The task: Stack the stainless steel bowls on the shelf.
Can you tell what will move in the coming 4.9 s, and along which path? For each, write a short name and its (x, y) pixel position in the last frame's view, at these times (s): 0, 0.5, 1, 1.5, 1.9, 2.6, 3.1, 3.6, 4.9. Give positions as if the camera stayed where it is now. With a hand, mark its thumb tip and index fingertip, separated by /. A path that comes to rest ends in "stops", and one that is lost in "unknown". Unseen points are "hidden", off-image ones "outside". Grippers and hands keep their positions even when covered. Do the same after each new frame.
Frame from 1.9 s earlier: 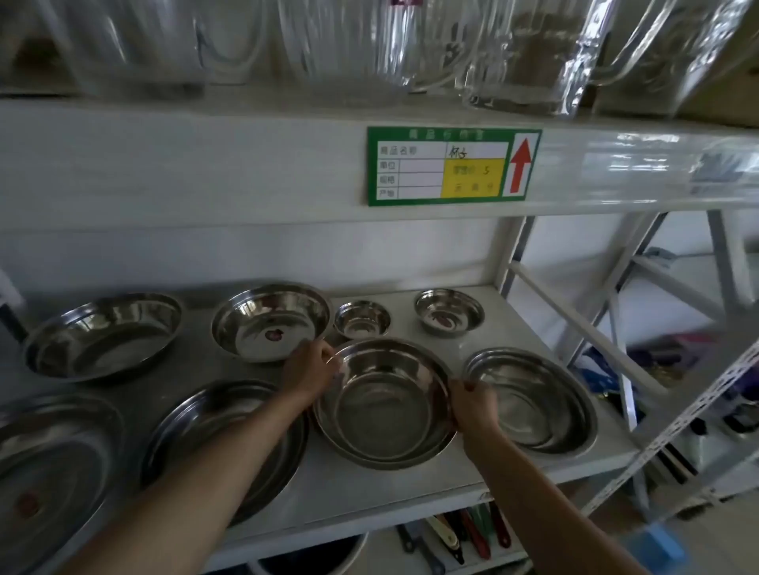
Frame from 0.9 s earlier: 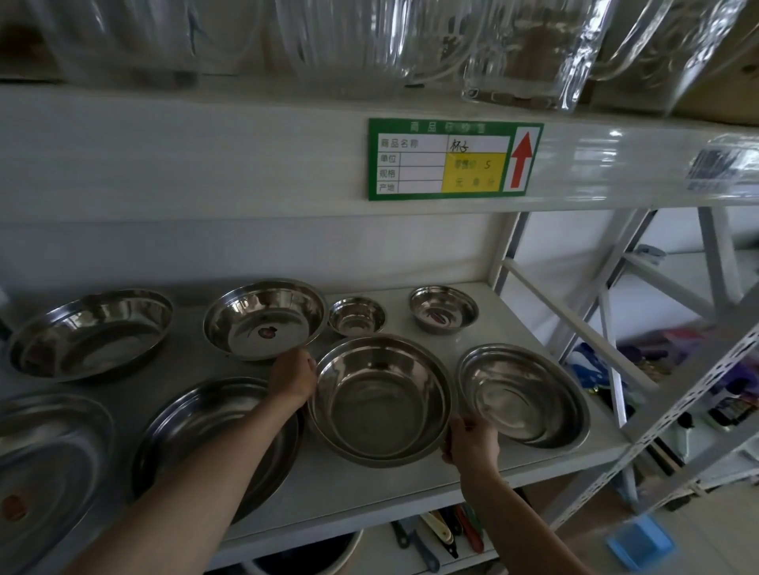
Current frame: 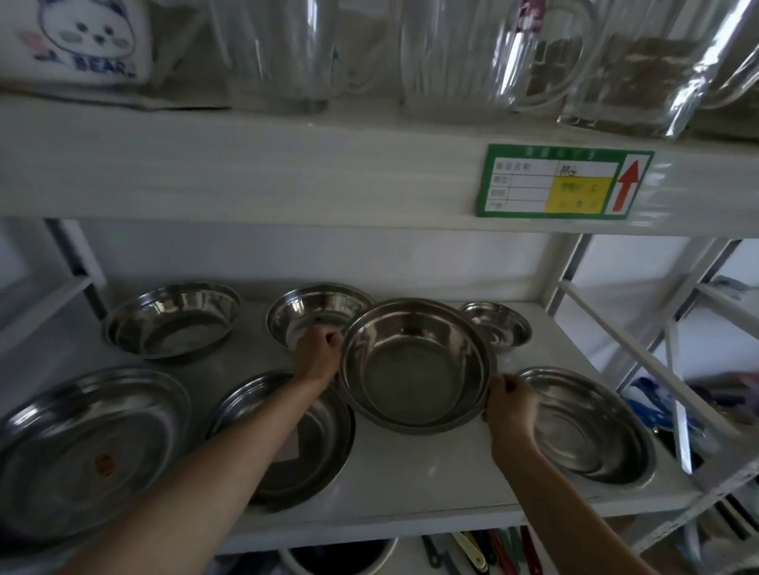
deep stainless steel bowl: (415, 365) (347, 335) (288, 321) (303, 282) (316, 299) (322, 313) (323, 319) stops
left hand: (335, 335)/(347, 346) (263, 320)/(273, 332) (201, 317)/(208, 323) (229, 283)/(234, 290) (252, 302)/(255, 304) (260, 316)/(260, 316) (260, 321)/(267, 324) (260, 321)/(266, 321) (267, 329)/(272, 340)
right hand: (496, 384)/(484, 391) (433, 335)/(425, 349) (379, 311)/(372, 321) (375, 262)/(378, 270) (382, 287)/(379, 295) (382, 305)/(383, 313) (378, 309)/(384, 316) (378, 309)/(386, 312) (380, 317)/(383, 324)

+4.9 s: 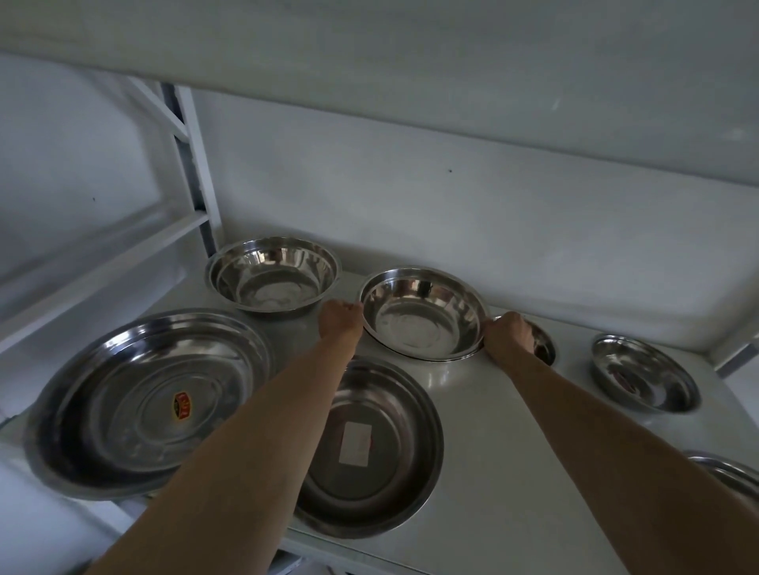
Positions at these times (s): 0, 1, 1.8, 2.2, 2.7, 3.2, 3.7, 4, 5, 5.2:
shiny deep stainless steel bowl: (273, 275) (273, 275) (273, 275) (273, 276) (272, 268) (284, 239) (362, 231) (406, 253) (423, 306) (424, 308)
left hand: (358, 306)/(361, 319) (270, 270)/(271, 283) (196, 266)/(194, 281) (212, 274)/(203, 281) (210, 277)/(204, 279) (215, 239)/(211, 243) (298, 235)/(294, 234) (344, 254)/(345, 258) (363, 306)/(355, 308) (363, 308)/(357, 312)
right hand: (489, 324)/(490, 332) (403, 278)/(406, 286) (317, 293)/(320, 303) (320, 298)/(321, 306) (318, 287)/(316, 291) (341, 269)/(334, 272) (419, 259)/(413, 267) (460, 284)/(457, 291) (478, 334)/(479, 341) (479, 335)/(484, 340)

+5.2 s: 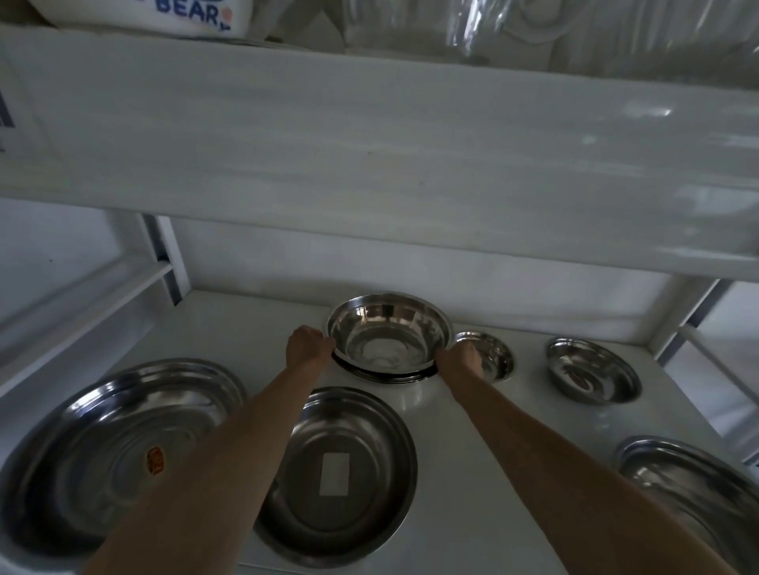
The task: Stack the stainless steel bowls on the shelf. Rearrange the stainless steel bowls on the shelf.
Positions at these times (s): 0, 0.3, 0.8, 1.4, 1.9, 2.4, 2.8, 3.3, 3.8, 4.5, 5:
shiny deep stainless steel bowl: (389, 333) (389, 336) (388, 338) (388, 337) (390, 333) (395, 327) (404, 338) (433, 358) (468, 395) (510, 450) (518, 477)
left hand: (332, 340)/(327, 344) (331, 349)/(328, 350) (334, 345)/(334, 357) (337, 349)/(335, 356) (337, 344)/(336, 349) (338, 340)/(337, 348) (342, 353)/(344, 357) (366, 378)/(358, 375) (398, 422)/(404, 424) (436, 482)/(437, 479) (444, 505)/(442, 500)
right hand: (442, 353)/(448, 356) (442, 355)/(449, 357) (436, 347)/(444, 366) (415, 368)/(414, 366) (418, 362)/(418, 352) (427, 360)/(426, 354) (445, 371)/(444, 367) (481, 387)/(480, 385) (523, 435)/(515, 437) (570, 498)/(572, 506) (577, 533)/(572, 539)

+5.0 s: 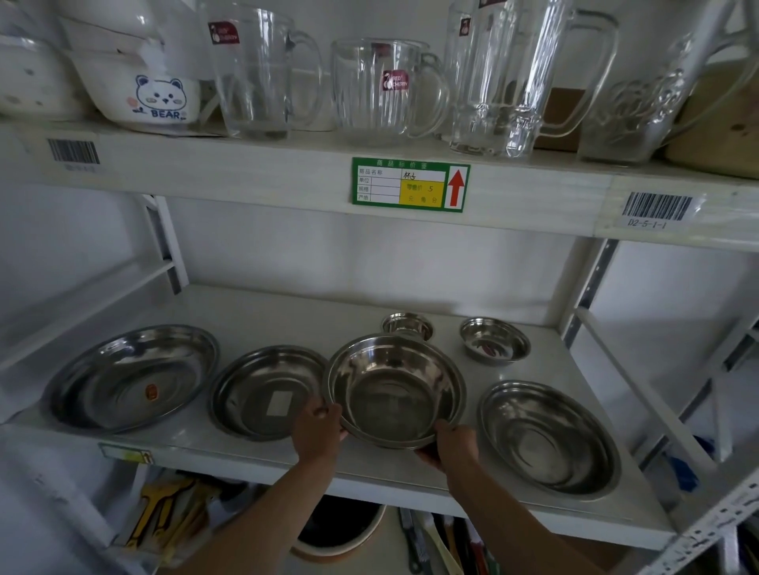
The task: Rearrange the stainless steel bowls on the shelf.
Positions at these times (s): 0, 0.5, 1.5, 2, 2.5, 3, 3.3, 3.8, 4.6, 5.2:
shiny deep stainless steel bowl: (394, 390) (397, 400) (397, 405) (397, 404) (399, 404) (401, 402) (388, 400) (349, 392) (286, 389) (284, 390)
shallow steel bowl with white label: (270, 392) (270, 392) (270, 392) (271, 391) (268, 383) (278, 365) (284, 344) (280, 323) (210, 308) (208, 300)
left hand: (341, 407)/(342, 405) (343, 420)/(343, 412) (314, 419)/(316, 427) (272, 430)/(275, 429) (274, 418)/(275, 419) (285, 404)/(286, 398) (290, 381)/(295, 377) (285, 360)/(293, 360) (217, 348)/(217, 346) (209, 339)/(214, 341)
right hand: (432, 427)/(428, 431) (435, 437)/(431, 442) (440, 439)/(433, 451) (441, 440)/(434, 449) (443, 439)/(436, 449) (441, 439)/(434, 447) (428, 434)/(421, 445) (383, 421)/(378, 431) (329, 412)/(322, 427) (325, 415)/(322, 429)

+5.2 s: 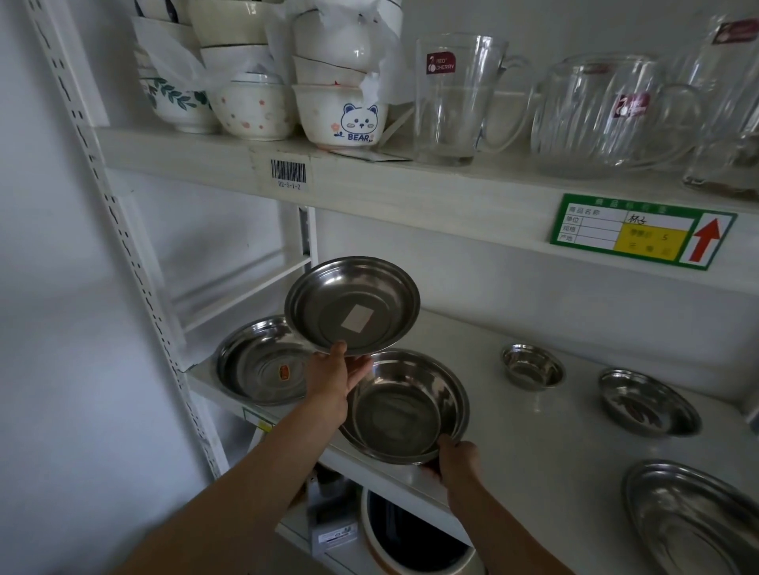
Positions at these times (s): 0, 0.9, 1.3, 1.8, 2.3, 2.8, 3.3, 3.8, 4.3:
shallow steel bowl with white label: (352, 306) (414, 317) (508, 358) (583, 432) (589, 462) (610, 471) (635, 494) stops
medium stainless steel bowl: (696, 525) (696, 525) (696, 525) (696, 525) (696, 525) (696, 525) (696, 525) (729, 554) (725, 553)
left hand: (348, 343)/(352, 346) (399, 352)/(404, 353) (474, 390)/(477, 390) (526, 455)/(530, 463) (524, 480)/(526, 486) (533, 480)/(536, 502) (586, 523)/(588, 546) (665, 545)/(666, 559) (656, 540)/(668, 551)
right hand: (437, 440)/(431, 452) (476, 433)/(471, 461) (537, 470)/(530, 488) (586, 523)/(576, 543) (605, 549)/(595, 562) (638, 562)/outside outside outside outside

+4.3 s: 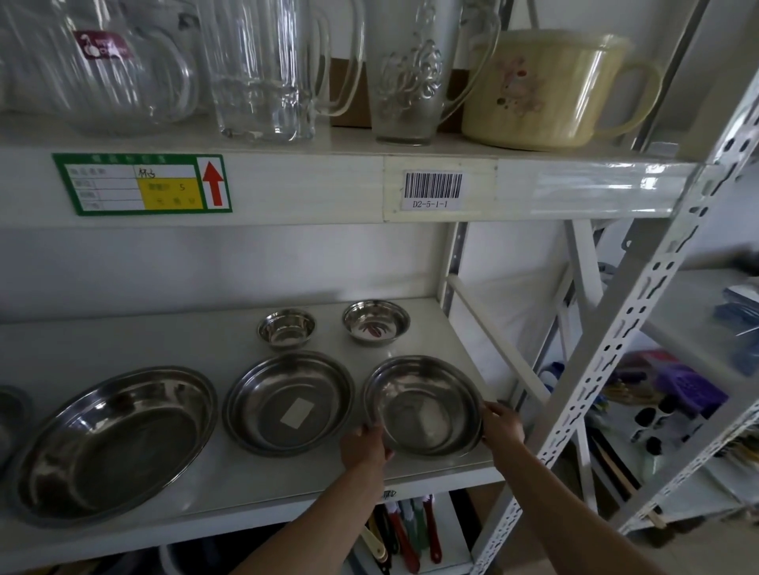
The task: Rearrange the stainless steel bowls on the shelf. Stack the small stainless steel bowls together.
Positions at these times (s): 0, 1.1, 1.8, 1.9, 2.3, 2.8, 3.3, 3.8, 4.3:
medium stainless steel bowl: (423, 405) (311, 374) (293, 399) stops
left hand: (381, 424)/(385, 428) (263, 405)/(268, 401) (246, 440)/(250, 433) (245, 440)/(248, 432) (241, 441)/(241, 433) (240, 445)/(243, 441) (285, 470)/(293, 467) (373, 420)/(379, 420) (386, 356)/(391, 364)
right hand: (478, 411)/(472, 411) (375, 361)/(369, 360) (352, 380)/(350, 384) (352, 382)/(350, 386) (351, 386)/(355, 386) (352, 393)/(356, 394) (369, 380)/(373, 390) (420, 375)/(415, 385) (436, 369)/(427, 377)

